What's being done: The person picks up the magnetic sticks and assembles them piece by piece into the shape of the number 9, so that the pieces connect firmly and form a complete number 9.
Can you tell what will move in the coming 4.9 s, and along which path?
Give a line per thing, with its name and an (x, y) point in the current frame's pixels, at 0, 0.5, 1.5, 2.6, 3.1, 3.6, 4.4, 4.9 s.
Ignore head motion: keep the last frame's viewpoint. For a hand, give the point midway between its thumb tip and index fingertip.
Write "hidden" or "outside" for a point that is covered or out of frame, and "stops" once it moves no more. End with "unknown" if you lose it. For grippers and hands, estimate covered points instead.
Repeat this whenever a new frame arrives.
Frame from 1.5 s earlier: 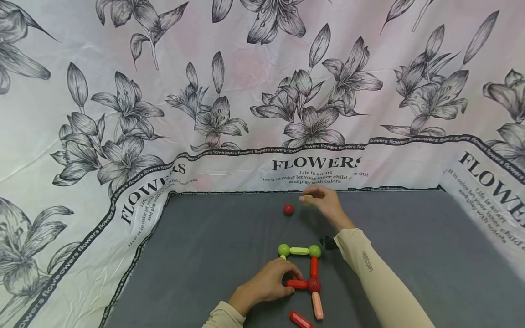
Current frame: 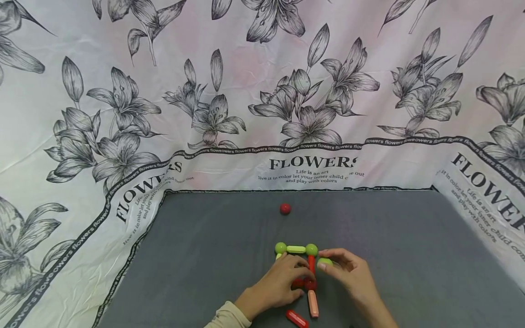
green magnetic ball: (325, 265) (328, 301) (325, 322) (318, 320) stops
left hand: (313, 285) (315, 291) (318, 293) (317, 292) (308, 292) (303, 314) (304, 319) (303, 319)
right hand: (324, 256) (325, 291) (321, 308) (314, 304) stops

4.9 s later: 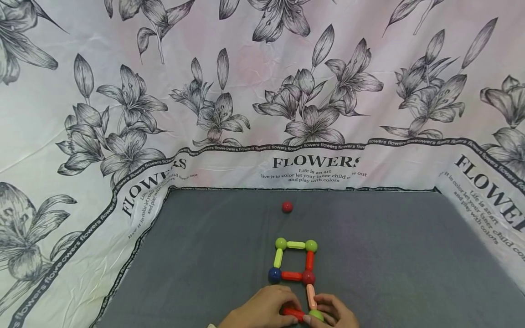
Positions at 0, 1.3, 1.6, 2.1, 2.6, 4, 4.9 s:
left hand: (303, 316) (301, 310) (295, 270) (288, 213) (289, 202) (292, 206) (291, 210)

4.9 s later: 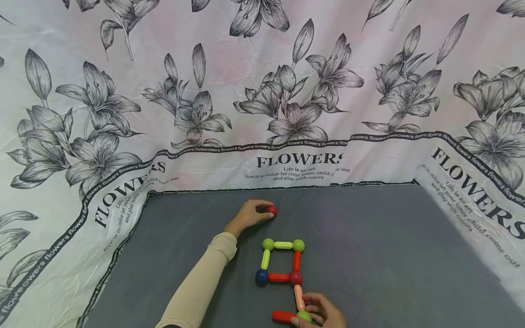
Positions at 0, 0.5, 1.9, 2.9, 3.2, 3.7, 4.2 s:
green magnetic ball: (304, 318) (303, 318) hidden hidden hidden (306, 316) (313, 309)
red magnetic stick: (284, 317) (284, 317) (280, 316) (283, 313) (284, 313) (287, 313) (294, 309)
red magnetic ball: (272, 211) (256, 241) (259, 298) (267, 308) (268, 310) (268, 311) (274, 308)
left hand: (277, 209) (263, 241) (267, 296) (276, 309) (273, 300) (266, 266) (271, 264)
right hand: (301, 301) (302, 302) (283, 320) (283, 317) (285, 311) (302, 267) (300, 267)

